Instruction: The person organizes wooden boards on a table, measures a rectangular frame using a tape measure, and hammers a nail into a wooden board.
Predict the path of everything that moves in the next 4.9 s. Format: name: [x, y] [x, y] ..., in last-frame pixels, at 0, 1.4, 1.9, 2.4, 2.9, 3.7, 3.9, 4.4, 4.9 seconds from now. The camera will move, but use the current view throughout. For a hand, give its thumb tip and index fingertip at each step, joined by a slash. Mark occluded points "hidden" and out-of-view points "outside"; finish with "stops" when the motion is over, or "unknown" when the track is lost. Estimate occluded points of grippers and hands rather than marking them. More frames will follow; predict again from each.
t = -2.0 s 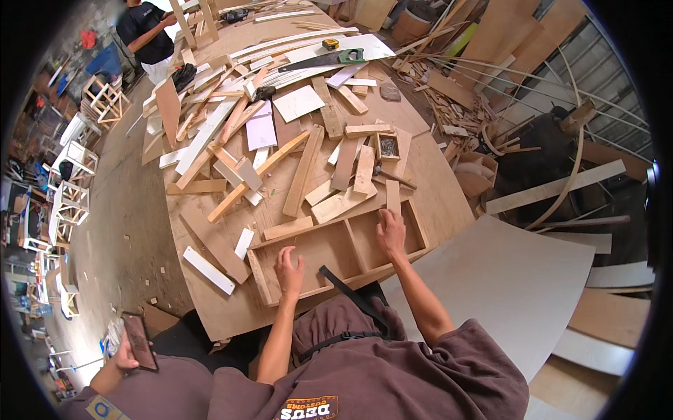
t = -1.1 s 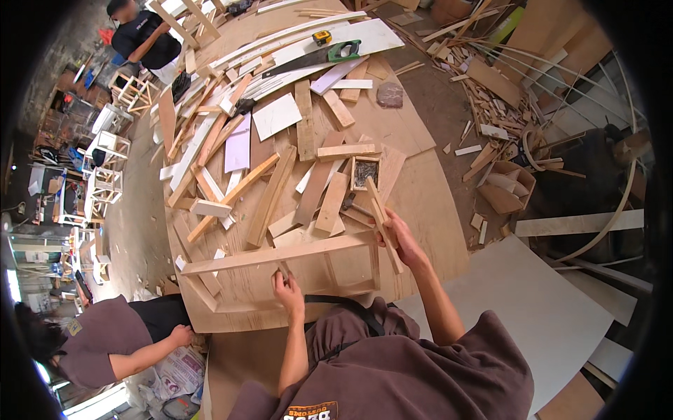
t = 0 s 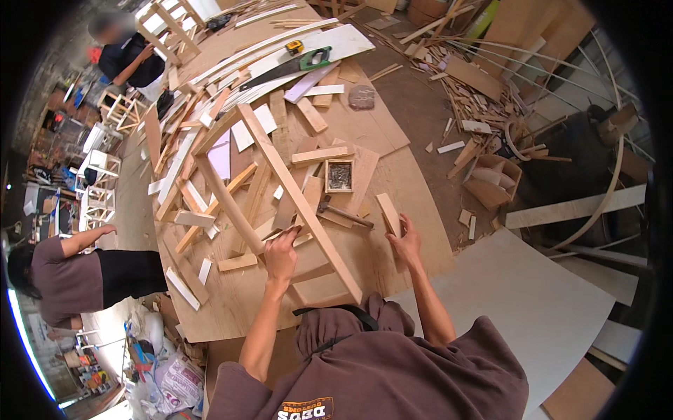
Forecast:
rectangular wooden frame with dividers: [279, 215] [293, 235] [295, 233] [289, 232] [289, 240] [281, 243] [277, 237] stops
flat wooden slat: [390, 217] [396, 236] [395, 240] [399, 237] [309, 227] [285, 237] [273, 220] stops
left hand: [290, 242]/[297, 229] [312, 247]/[309, 233] [332, 261]/[328, 246] [319, 265]/[312, 250] [285, 284]/[273, 276] [260, 251]/[251, 241] [254, 236]/[246, 224] [260, 234]/[252, 220] [258, 234]/[253, 225]
right hand: [387, 234]/[401, 213] [397, 257]/[412, 238] [397, 266]/[410, 244] [404, 257]/[415, 241] [339, 236]/[330, 224] [312, 233]/[305, 227] [302, 220]/[294, 214] stops

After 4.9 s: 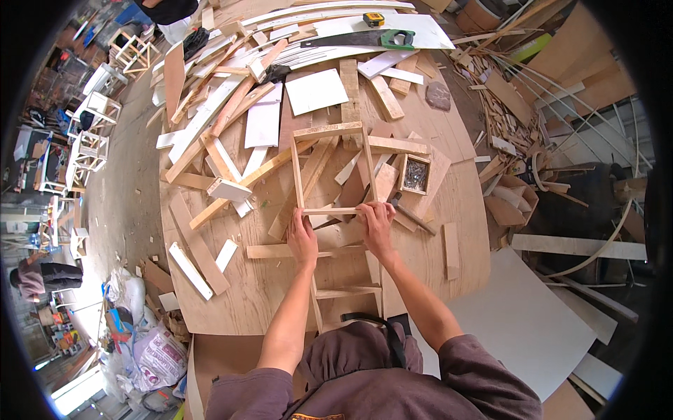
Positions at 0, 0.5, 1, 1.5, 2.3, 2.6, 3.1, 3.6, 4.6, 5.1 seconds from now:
flat wooden slat: [332, 211] [333, 212] [333, 209] [331, 200] [332, 197] [332, 197] [332, 198] [333, 197] [333, 196] [341, 192]
left hand: [305, 219]/[300, 207] [306, 218]/[301, 209] [308, 219]/[304, 208] [307, 218]/[302, 204] [305, 210]/[303, 199] [306, 209]/[304, 197] [307, 210]/[305, 196] [306, 209]/[305, 196] [307, 209]/[306, 197] [308, 203]/[292, 190]
right hand: [364, 216]/[361, 206] [359, 215]/[361, 206] [361, 211]/[361, 201] [362, 199]/[359, 191] [361, 200]/[360, 191] [362, 201]/[361, 193] [364, 202]/[362, 193] [362, 199]/[361, 192] [361, 197]/[365, 189] [370, 194]/[372, 186]

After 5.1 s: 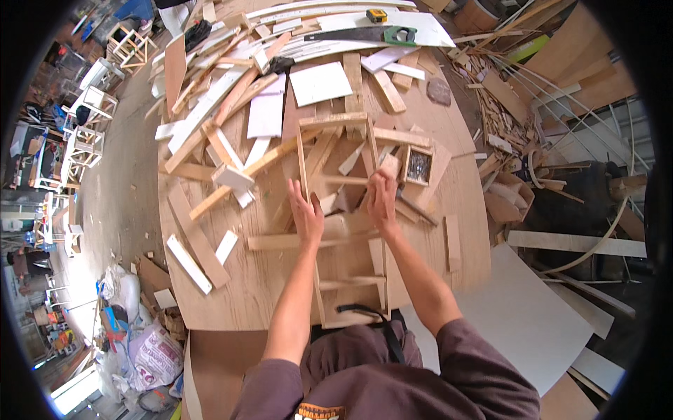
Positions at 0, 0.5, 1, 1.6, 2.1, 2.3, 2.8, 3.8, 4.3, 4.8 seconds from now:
rectangular wooden frame with dividers: [343, 220] [343, 222] [342, 221] [327, 221] [386, 210] [385, 207] [383, 204] [394, 202] stops
flat wooden slat: [346, 181] [433, 236] [450, 214] [468, 196] [468, 196] [468, 196] [468, 196] hidden hidden hidden
left hand: [312, 192]/[296, 179] [355, 277]/[351, 263] [382, 258]/[376, 247] [376, 254]/[367, 249] [440, 228]/[428, 222] [443, 253]/[431, 252] [450, 238]/[445, 242] [486, 146]/[481, 142] [448, 58]/[441, 57] [426, 79]/[419, 82]
right hand: [374, 184]/[376, 176] [448, 247]/[444, 247] [453, 227]/[449, 224] [461, 216]/[460, 204] [470, 226]/[465, 217] [470, 225]/[465, 214] [477, 207]/[471, 199] [515, 132]/[509, 127] [484, 71]/[479, 68] [408, 36]/[396, 26]

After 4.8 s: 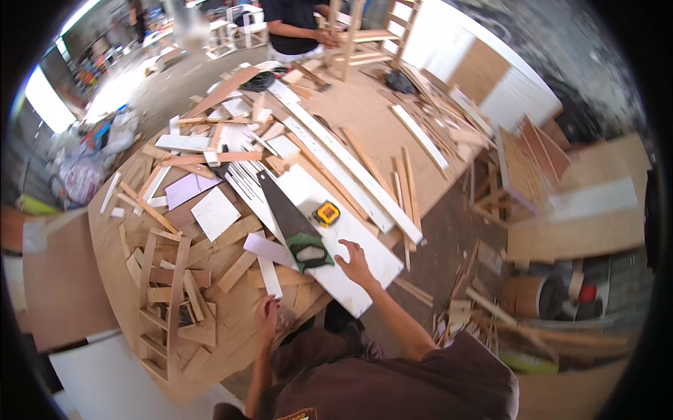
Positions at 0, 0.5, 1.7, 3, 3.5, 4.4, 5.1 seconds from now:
yellow and black tape measure: [327, 214] [308, 242] [203, 397] [169, 353] [155, 338] [158, 341] [162, 334]
left hand: [275, 301]/[276, 295] [291, 298]/[280, 288] [191, 418]/[193, 413] [175, 374]/[164, 365] [177, 369]/[170, 365] stops
right hand: [337, 258]/[343, 239] [305, 253]/[299, 232] [217, 406]/[197, 387] [167, 360]/[165, 346] [157, 348]/[157, 335] [161, 350]/[158, 334] [164, 342]/[161, 326]

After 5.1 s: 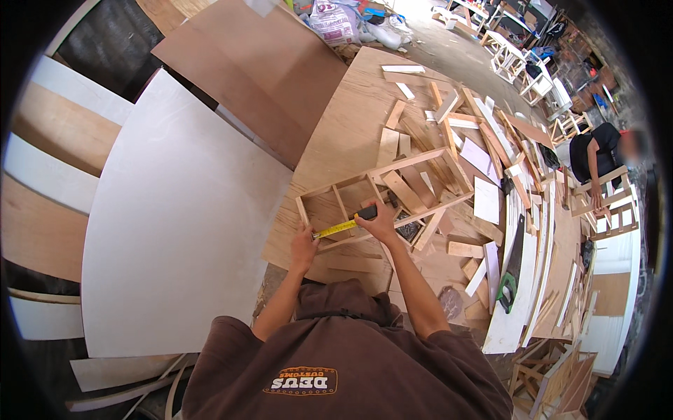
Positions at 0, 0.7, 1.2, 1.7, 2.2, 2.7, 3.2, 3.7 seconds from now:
yellow and black tape measure: [366, 213] [367, 214] [365, 218] [368, 216] [401, 208] [389, 205] [390, 205] [405, 200]
left hand: [317, 239]/[313, 232] [317, 240]/[313, 232] [316, 242]/[312, 231] [317, 240]/[313, 229] [351, 228]/[354, 217] [352, 234]/[347, 223] stops
right hand: [356, 218]/[368, 205] [355, 220]/[368, 205] [356, 223]/[369, 210] [359, 222]/[371, 207] [390, 211]/[401, 200] [381, 211]/[392, 197] [382, 208]/[393, 197] [395, 204]/[406, 190]

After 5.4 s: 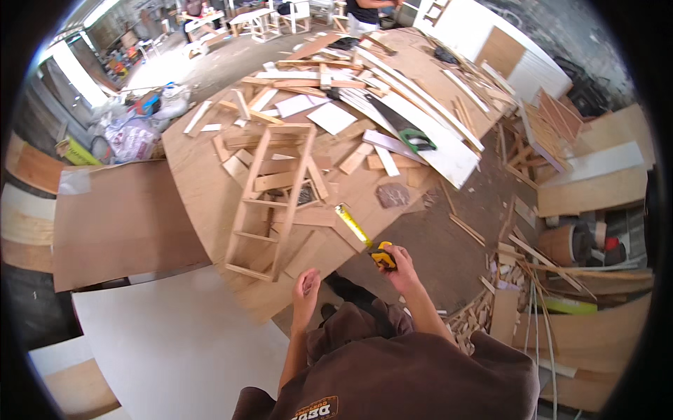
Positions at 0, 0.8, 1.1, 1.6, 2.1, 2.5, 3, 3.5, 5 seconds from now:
short wooden slat: [302, 252] [302, 252] [302, 252] [302, 252] [302, 252] [302, 252] [309, 259] [342, 194] [304, 163]
yellow and black tape measure: [383, 256] [408, 198] [403, 169] [375, 169] [379, 170] [374, 161] [379, 158] stops
left hand: [317, 277]/[311, 265] [355, 195]/[347, 184] [352, 183]/[344, 176] [328, 189]/[316, 187] [337, 200]/[328, 199] [335, 209]/[324, 207] [321, 260]/[307, 250] [350, 211]/[332, 201] [250, 198]/[246, 197]
right hand: [386, 245]/[392, 247] [397, 203]/[406, 195] [396, 178]/[402, 165] [368, 167]/[373, 166] [384, 158]/[384, 167] [370, 166]/[370, 151] [359, 176]/[350, 166] [339, 208]/[333, 212] [303, 182]/[313, 167]

